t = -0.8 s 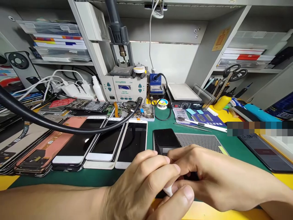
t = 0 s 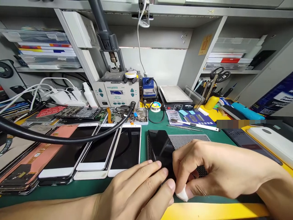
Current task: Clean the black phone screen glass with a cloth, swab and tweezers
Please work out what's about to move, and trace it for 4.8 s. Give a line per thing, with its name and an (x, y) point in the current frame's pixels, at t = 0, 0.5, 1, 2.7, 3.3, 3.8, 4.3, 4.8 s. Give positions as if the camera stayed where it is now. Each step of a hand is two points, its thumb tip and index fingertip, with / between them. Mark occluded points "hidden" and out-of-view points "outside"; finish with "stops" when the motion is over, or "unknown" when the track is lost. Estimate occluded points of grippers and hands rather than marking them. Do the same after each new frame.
black smartphone: (165, 159) (169, 157) (167, 160) hidden hidden (169, 144) (169, 150) (166, 155)
small white cleaning cloth: (183, 194) (201, 185) (193, 176) (168, 134) (166, 132) (172, 126) (181, 117) (175, 120)
left hand: (165, 195)/(169, 185) (162, 192)/(165, 185) (160, 188)/(164, 190) unknown
right hand: (186, 200)/(177, 203) (208, 188)/(199, 195) (198, 181)/(191, 180) (165, 134)/(163, 133) (162, 127)/(160, 126) unknown

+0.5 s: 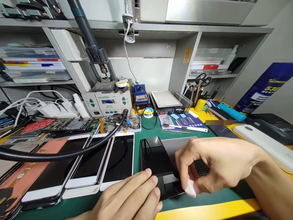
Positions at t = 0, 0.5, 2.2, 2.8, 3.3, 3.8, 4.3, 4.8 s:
black smartphone: (160, 164) (159, 167) hidden hidden (161, 150) (159, 156) (155, 163) (163, 169)
small white cleaning cloth: (190, 189) (184, 180) (160, 140) (159, 138) (164, 131) (170, 123) (163, 127) (161, 137)
right hand: (197, 191)/(189, 199) (189, 185)/(183, 184) (157, 140)/(155, 140) (154, 133)/(153, 131) unknown

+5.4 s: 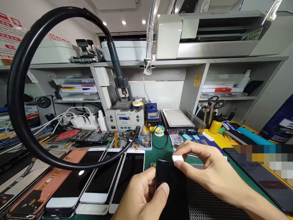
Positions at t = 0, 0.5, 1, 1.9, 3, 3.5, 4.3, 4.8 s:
black smartphone: (173, 197) (173, 197) (164, 187) (155, 181) (144, 157) (143, 153) (141, 147) (139, 145)
small white cleaning cloth: (178, 159) (173, 159) (178, 149) (173, 186) (164, 182) (171, 166) (167, 161) (165, 158)
left hand: (178, 184)/(178, 183) (178, 184)/(174, 190) (166, 166)/(166, 176) (150, 152)/(153, 154) (141, 144)/(137, 150) unknown
right hand: (173, 160)/(174, 162) (170, 159)/(170, 161) (174, 147)/(177, 152) (166, 191)/(179, 187) (165, 188)/(158, 186) (169, 167)/(171, 171) (163, 159)/(166, 162) (164, 158)/(164, 152)

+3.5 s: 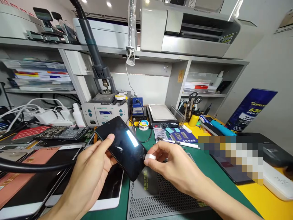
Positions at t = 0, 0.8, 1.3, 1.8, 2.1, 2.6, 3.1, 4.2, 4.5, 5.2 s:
black smartphone: (121, 147) (120, 142) (117, 140) (116, 140) (114, 141) (115, 143) (115, 143) (114, 143) (115, 142) (118, 142)
small white cleaning cloth: (150, 158) (146, 154) (145, 151) (143, 153) (141, 156) (140, 159) (141, 156) (138, 162) (141, 155) (133, 169)
right hand: (148, 159)/(149, 162) (142, 152)/(146, 154) (143, 151)/(145, 145) (140, 150)/(147, 156) (137, 153)/(145, 159) (136, 157)/(144, 162) (138, 154)/(145, 160) (135, 165)/(135, 159) (138, 155)/(149, 150) (129, 173)/(138, 183)

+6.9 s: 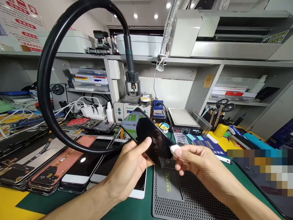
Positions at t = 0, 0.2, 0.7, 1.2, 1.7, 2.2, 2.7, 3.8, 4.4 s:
black smartphone: (146, 136) (148, 137) (159, 147) (166, 159) (173, 175) (178, 184) (179, 186) (184, 194) (185, 198)
small white cleaning cloth: (174, 150) (177, 150) (181, 147) (185, 155) (185, 149) (191, 145) (190, 146) (183, 155) (182, 158)
left hand: (153, 137)/(159, 147) (153, 137)/(161, 147) (160, 146)/(169, 148) (168, 155)/(180, 151) (180, 171)/(193, 170) (189, 188)/(201, 176) (190, 203)/(183, 209) outside/(155, 216) outside/(163, 219)
right hand: (175, 150)/(174, 159) (177, 149)/(176, 156) (180, 147)/(178, 151) (187, 153)/(184, 157) (186, 149)/(183, 152) (191, 143)/(187, 146) (190, 144)/(187, 147) (182, 156)/(180, 156) (182, 159)/(176, 157)

